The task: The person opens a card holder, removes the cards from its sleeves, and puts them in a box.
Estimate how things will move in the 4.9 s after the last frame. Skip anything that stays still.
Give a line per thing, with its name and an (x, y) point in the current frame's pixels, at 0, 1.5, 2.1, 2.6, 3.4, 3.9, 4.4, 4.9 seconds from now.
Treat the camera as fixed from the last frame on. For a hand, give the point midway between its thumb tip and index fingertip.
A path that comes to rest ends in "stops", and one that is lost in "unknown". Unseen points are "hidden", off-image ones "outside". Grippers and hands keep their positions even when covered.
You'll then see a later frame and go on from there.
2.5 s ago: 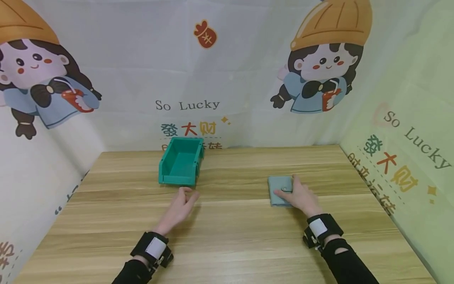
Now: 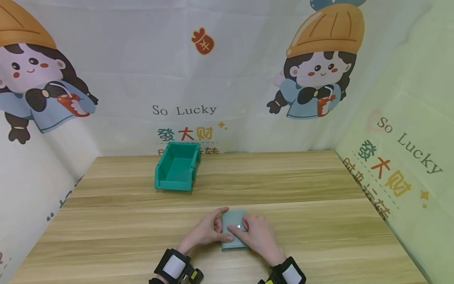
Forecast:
left hand: (225, 216) (225, 216) (225, 216) (225, 216) (228, 210) (229, 207) (214, 208) (207, 213)
right hand: (232, 223) (235, 220) (244, 218) (246, 219) (239, 220) (236, 220) stops

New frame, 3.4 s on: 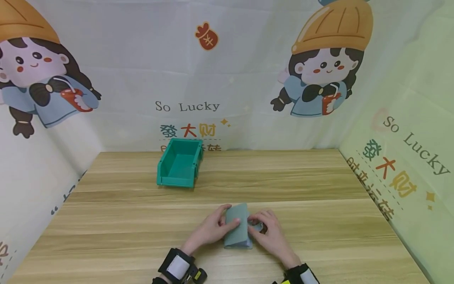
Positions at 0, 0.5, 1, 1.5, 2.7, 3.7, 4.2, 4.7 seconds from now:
gray-green card holder: (238, 226) (238, 228) (234, 228) (229, 229) stops
left hand: (230, 207) (231, 205) (215, 205) (209, 211) (212, 218) (221, 217) (222, 214) (221, 212)

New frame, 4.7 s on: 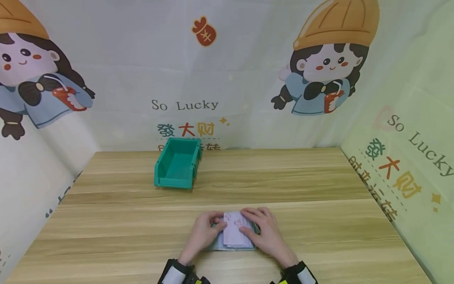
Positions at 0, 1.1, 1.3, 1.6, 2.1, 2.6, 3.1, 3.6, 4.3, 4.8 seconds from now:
green plastic bin: (178, 163) (178, 163) (178, 163) (178, 163) (178, 163) (188, 170) (192, 170) stops
pink floral card: (235, 228) (193, 200) (186, 189) (181, 173) (182, 166) (195, 177) (200, 178) stops
left hand: (221, 213) (184, 191) (177, 182) (171, 170) (174, 163) (189, 174) (194, 175) (195, 179) (215, 202) (223, 218)

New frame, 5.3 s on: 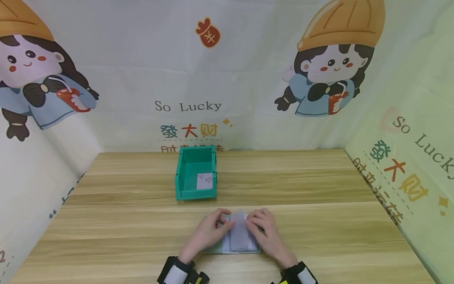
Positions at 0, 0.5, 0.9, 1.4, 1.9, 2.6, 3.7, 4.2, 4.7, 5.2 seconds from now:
pink floral card: hidden (241, 232) (241, 232) (241, 232) (241, 232) (239, 231) (237, 231) (235, 231) (222, 232) (211, 221)
left hand: (228, 212) (229, 211) (220, 219) (212, 211) (216, 220) (221, 219) (220, 220) (220, 221) (211, 220) (202, 209)

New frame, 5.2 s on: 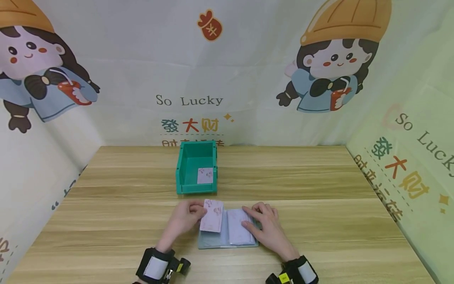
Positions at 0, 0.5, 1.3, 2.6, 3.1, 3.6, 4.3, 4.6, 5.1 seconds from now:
pink floral card: (211, 215) (203, 187) (203, 169) (206, 175) stops
left hand: (202, 203) (192, 179) (192, 160) (200, 178) (215, 189) (224, 218) stops

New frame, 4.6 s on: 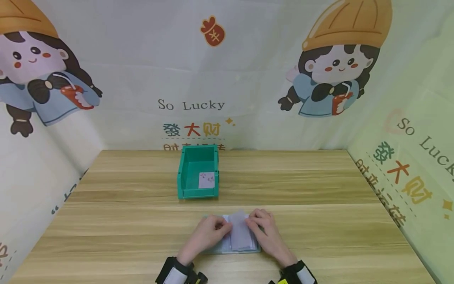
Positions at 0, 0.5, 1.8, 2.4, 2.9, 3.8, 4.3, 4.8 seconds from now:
pink floral card: hidden (243, 232) (243, 232) (240, 230) (239, 230) (237, 230) (231, 230) (223, 230)
left hand: (226, 223) (229, 221) (211, 214) (222, 218) (224, 219) (223, 215) (219, 216) (212, 214)

